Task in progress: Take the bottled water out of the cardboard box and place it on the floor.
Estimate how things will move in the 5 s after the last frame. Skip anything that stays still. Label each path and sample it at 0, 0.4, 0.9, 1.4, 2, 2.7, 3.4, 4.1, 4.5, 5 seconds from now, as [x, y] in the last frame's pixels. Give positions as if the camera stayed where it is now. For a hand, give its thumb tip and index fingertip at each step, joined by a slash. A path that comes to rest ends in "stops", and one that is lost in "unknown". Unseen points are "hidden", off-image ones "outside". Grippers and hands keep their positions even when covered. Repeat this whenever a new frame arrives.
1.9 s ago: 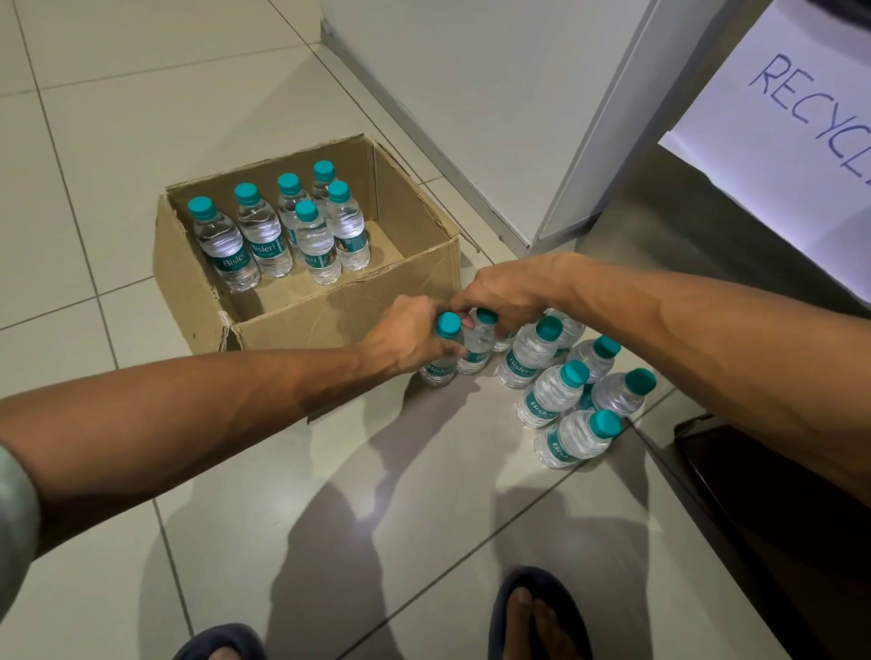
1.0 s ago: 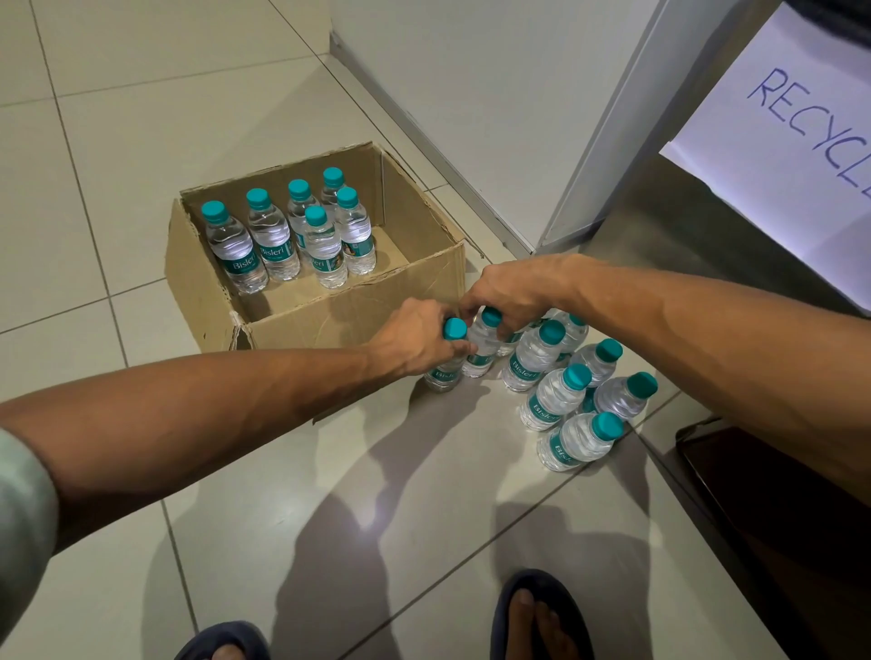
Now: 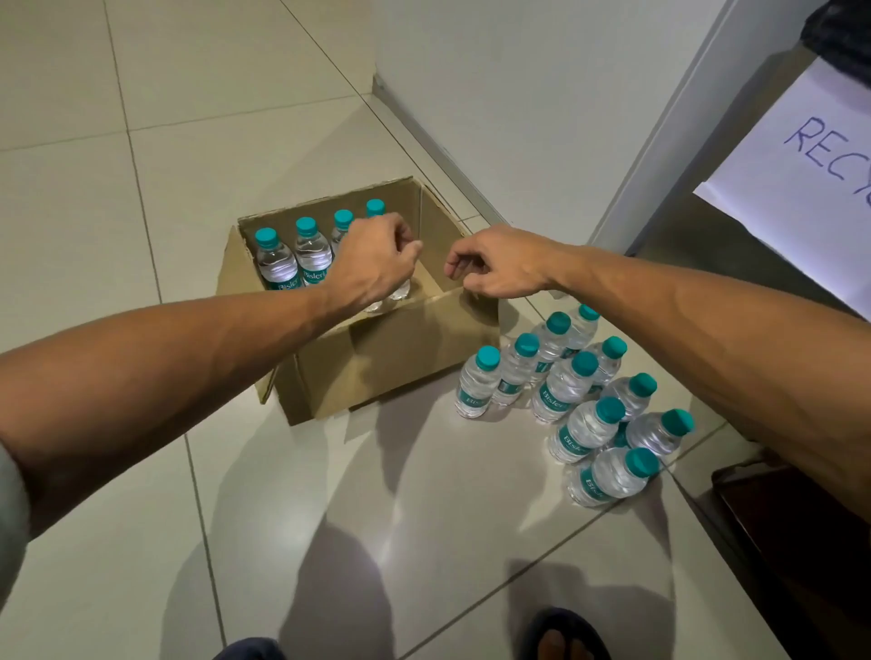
small water bottle with teal cap: [276, 261] [276, 261] [285, 280] [290, 286] [310, 280] [358, 236] [437, 329] [499, 437] [504, 423] [499, 420]
small water bottle with teal cap: [364, 272] [364, 272] [364, 272] [363, 276] [371, 276] [421, 231] [497, 316] [540, 405] stops
left hand: [419, 238]/[410, 239] [339, 243]/[325, 214] [304, 248]/[286, 225] [291, 276]/[286, 250] [314, 268]/[304, 244] [369, 214]/[348, 175] [458, 309]/[449, 276] [519, 439]/[514, 407] [527, 425]/[522, 390] [522, 419]/[524, 379]
right hand: [466, 280]/[446, 275] [394, 252]/[384, 215] [358, 272]/[347, 222] [351, 283]/[352, 245] [360, 281]/[362, 249] [407, 223]/[421, 199] [494, 304]/[485, 277] [550, 420]/[538, 381] [554, 413]/[543, 385] [555, 409]/[543, 388]

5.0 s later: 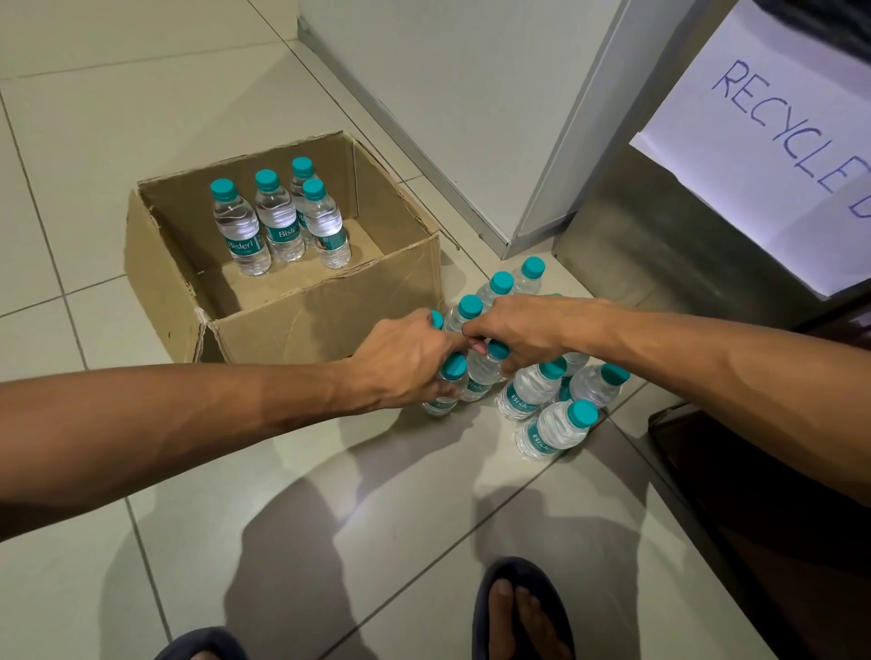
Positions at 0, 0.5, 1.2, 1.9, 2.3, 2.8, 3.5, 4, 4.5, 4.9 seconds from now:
small water bottle with teal cap: [240, 227] [240, 227] [240, 227] [240, 227] [240, 227] [236, 225] [241, 240] [257, 230] [300, 205] [381, 242]
small water bottle with teal cap: [325, 223] [325, 223] [325, 223] [325, 223] [325, 223] [318, 223] [341, 238] [355, 214] [403, 178] [484, 188]
left hand: [466, 383]/[467, 342] [465, 376]/[464, 336] [487, 367]/[469, 332] [295, 171]/[270, 157] [238, 205]/[216, 170] [252, 234]/[238, 185] [242, 235]/[234, 211] [265, 213]/[246, 194] [312, 168]/[289, 145] [388, 188]/[367, 162]
right hand: [500, 369]/[487, 350] [496, 368]/[475, 353] [492, 369]/[460, 342] [373, 222]/[363, 190] [302, 207]/[294, 152] [317, 234]/[298, 174] [339, 233]/[342, 200] [354, 201]/[356, 176] [398, 145]/[405, 117] [484, 121]/[490, 99]

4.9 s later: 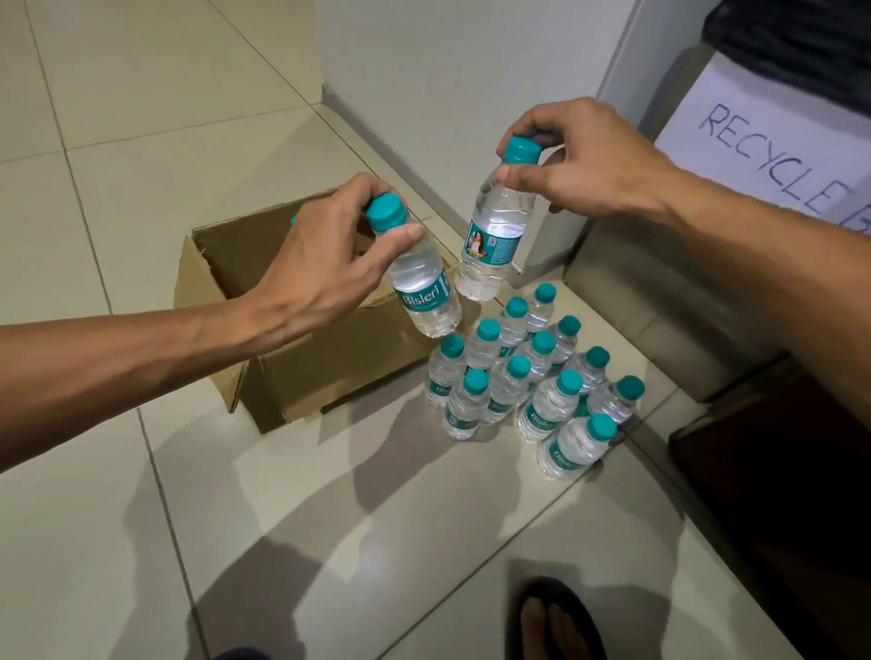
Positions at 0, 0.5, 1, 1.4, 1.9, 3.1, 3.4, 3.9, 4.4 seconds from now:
small water bottle with teal cap: [415, 267] [491, 374] [500, 439] [503, 437] [495, 441] [490, 441] stops
small water bottle with teal cap: [498, 220] [553, 357] [542, 401] [535, 409] [529, 420] stops
left hand: [419, 222]/[399, 202] [520, 340]/[497, 315] [529, 449]/[515, 399] [534, 447]/[520, 400] [522, 447]/[515, 408] [521, 443]/[513, 404] [520, 369]/[495, 343] [411, 256]/[387, 241] [323, 242]/[305, 206]
right hand: [497, 165]/[500, 147] [545, 328]/[534, 302] [547, 401]/[523, 368] [542, 410]/[518, 380] [538, 418]/[515, 397] [535, 418]/[511, 390] [514, 369]/[511, 360] [445, 287]/[447, 284] [368, 239]/[360, 207]

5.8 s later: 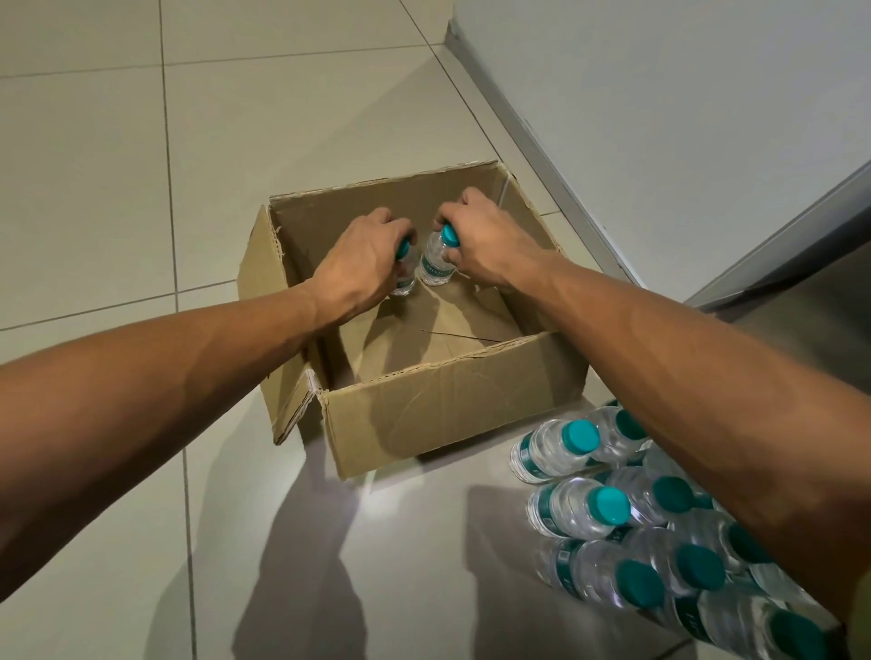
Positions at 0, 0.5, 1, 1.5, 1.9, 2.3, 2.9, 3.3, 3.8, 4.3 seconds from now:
small water bottle with teal cap: [403, 267] [403, 269] [452, 264] [608, 392] [714, 599] outside outside outside outside outside
small water bottle with teal cap: [438, 256] [461, 265] [525, 257] [750, 328] outside outside outside outside outside outside
left hand: [406, 266]/[410, 238] [407, 259]/[403, 229] [461, 243]/[452, 199] [652, 331]/[607, 247] [826, 552]/[714, 408] outside/[765, 549] outside outside outside/[703, 656] outside
right hand: [448, 252]/[440, 221] [460, 257]/[463, 227] [512, 231]/[520, 191] [731, 212]/[732, 184] [864, 405]/[836, 360] outside/[868, 595] outside outside/[716, 645] outside/[693, 650] outside/[684, 638]

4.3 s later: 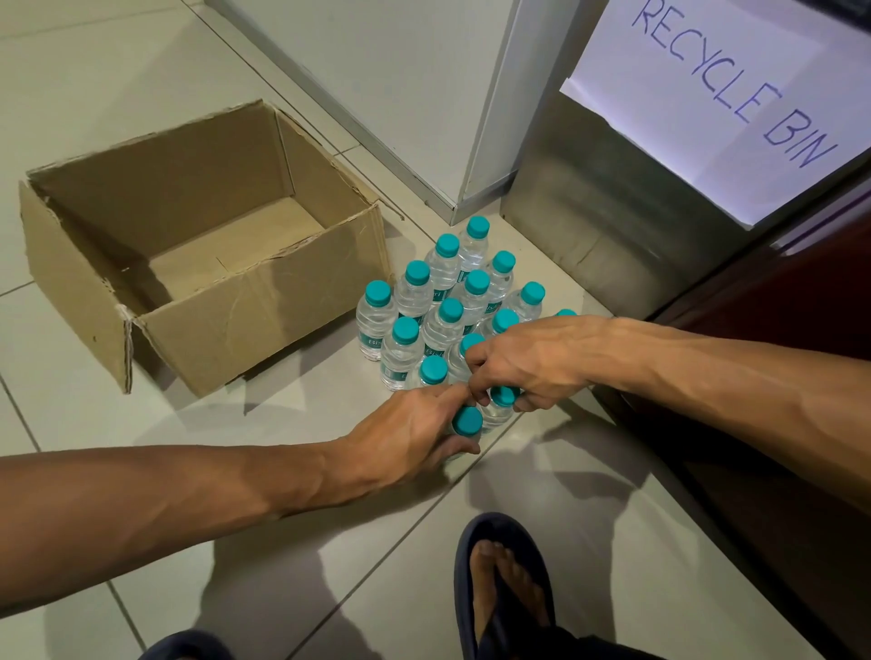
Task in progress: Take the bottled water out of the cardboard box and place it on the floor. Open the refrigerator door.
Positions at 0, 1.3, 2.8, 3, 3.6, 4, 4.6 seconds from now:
left hand: [484, 439]/[479, 401] [33, 129]/[31, 170] [167, 218]/[72, 164] [160, 201]/[67, 149] [164, 212]/[89, 161] [164, 219]/[98, 178] [167, 206]/[105, 174]
right hand: [513, 403]/[481, 398] [323, 62]/[334, 63] [260, 205]/[291, 130] [259, 206]/[304, 135] [262, 212]/[298, 143] [266, 211]/[297, 147] [275, 217]/[301, 153]

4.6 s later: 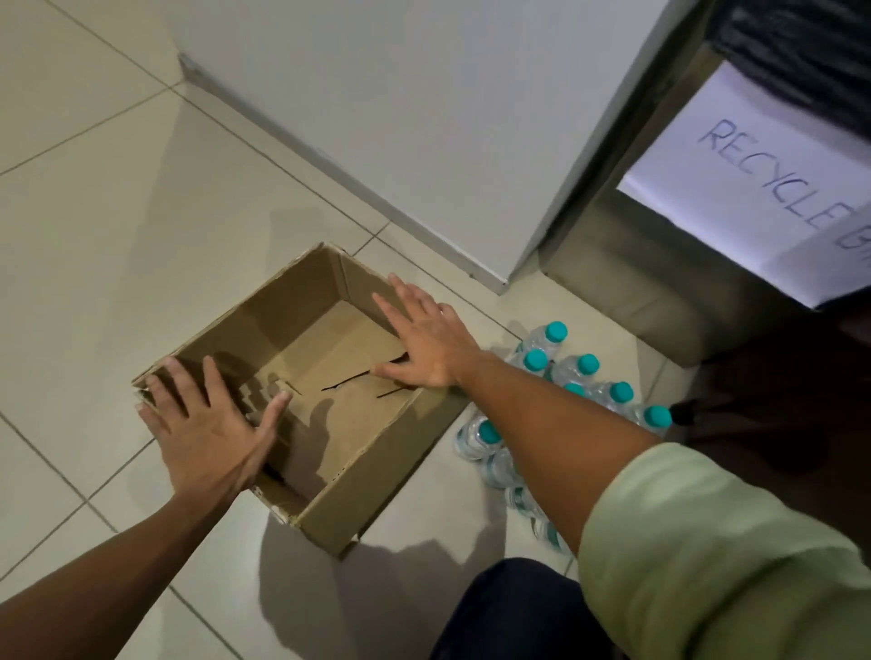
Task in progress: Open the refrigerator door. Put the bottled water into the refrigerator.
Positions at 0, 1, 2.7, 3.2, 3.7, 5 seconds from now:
left hand: [282, 393]/[206, 363] [347, 393]/[264, 346] unknown
right hand: [373, 369]/[377, 294] outside unknown

